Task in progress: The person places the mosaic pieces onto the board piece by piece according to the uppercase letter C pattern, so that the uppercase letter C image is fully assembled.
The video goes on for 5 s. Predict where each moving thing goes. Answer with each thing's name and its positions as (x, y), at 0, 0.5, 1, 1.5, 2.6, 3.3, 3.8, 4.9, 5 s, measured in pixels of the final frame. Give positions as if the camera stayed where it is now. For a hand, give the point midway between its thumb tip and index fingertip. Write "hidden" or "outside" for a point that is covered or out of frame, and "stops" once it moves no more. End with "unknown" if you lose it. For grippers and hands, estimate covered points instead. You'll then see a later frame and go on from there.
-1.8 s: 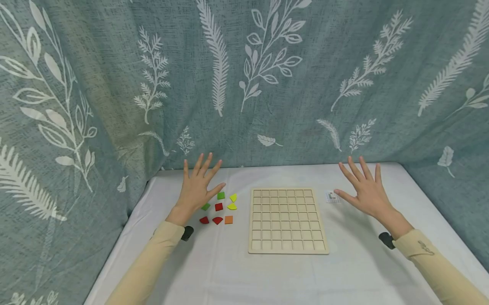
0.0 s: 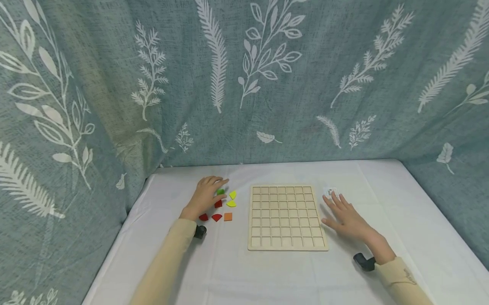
yellow quarter-circle tile: (233, 195) (233, 195) (233, 195) (232, 195) (239, 194) (250, 195) (258, 196) (268, 197) (268, 197)
left hand: (219, 187) (223, 189) (224, 192) (224, 193) (229, 194) (240, 195) (248, 196) (257, 198) (257, 198)
right hand: (311, 206) (306, 216) unknown

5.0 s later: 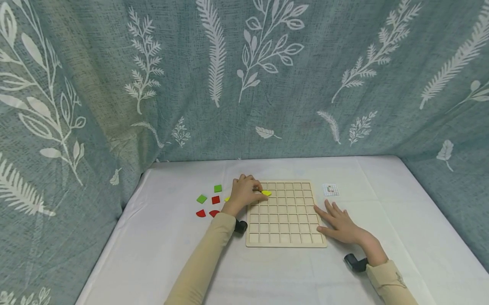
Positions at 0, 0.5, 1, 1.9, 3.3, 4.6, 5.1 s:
left hand: (255, 194) (255, 192) (258, 193) (261, 195) (243, 193) (208, 197) (205, 199)

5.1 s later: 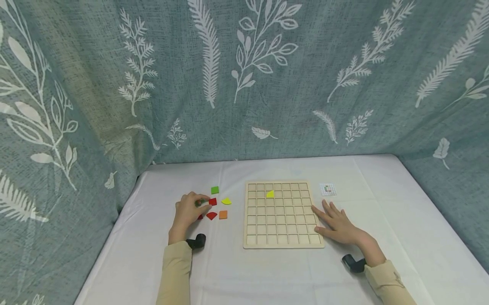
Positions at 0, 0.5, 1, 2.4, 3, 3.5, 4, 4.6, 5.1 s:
red square tile: (213, 202) (217, 200) (224, 199) (254, 200) (266, 192) (274, 193) (278, 193) stops
left hand: (203, 201) (207, 199) (214, 199) (243, 198) (254, 192) (263, 192) (267, 192) (267, 192) (262, 192)

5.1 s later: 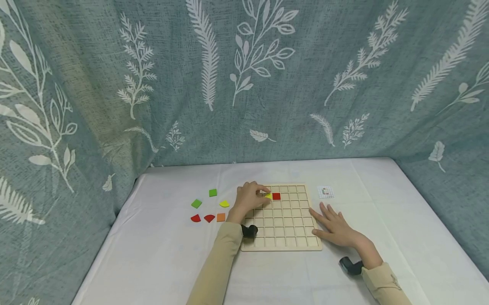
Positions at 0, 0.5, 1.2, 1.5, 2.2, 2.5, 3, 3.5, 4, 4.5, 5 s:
yellow quarter-circle tile: (225, 204) (225, 204) (225, 204) (225, 204) (225, 204) (225, 203) (227, 202) (236, 200) (245, 199) (256, 198) (265, 197)
left hand: (261, 194) (253, 196) (235, 198) (228, 201) (218, 202) (218, 202) (221, 201) (229, 199) (238, 197) (249, 197) (257, 196)

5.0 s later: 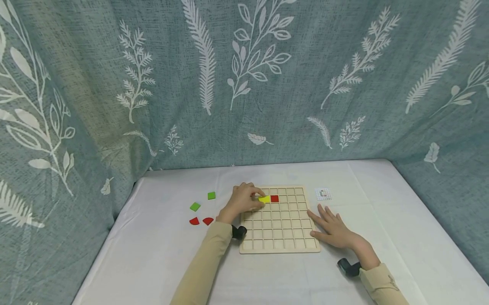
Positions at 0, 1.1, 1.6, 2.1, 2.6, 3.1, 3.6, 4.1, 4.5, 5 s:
yellow quarter-circle tile: (263, 200) (274, 199) (275, 200) (278, 198) (279, 199) (281, 198) stops
left hand: (255, 199) (265, 199) (264, 199) (266, 198) (267, 196) (268, 195) (271, 198) stops

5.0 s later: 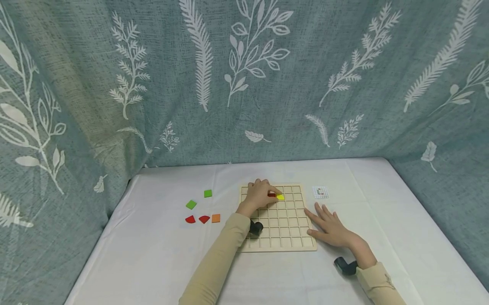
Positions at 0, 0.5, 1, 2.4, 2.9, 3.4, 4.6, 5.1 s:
green square tile: (208, 193) (208, 193) (208, 193) (208, 193) (208, 193) (208, 193) (214, 194) (223, 197)
left hand: (270, 195) (268, 196) (266, 196) (231, 194) (213, 191) (201, 190) (204, 193) (213, 196)

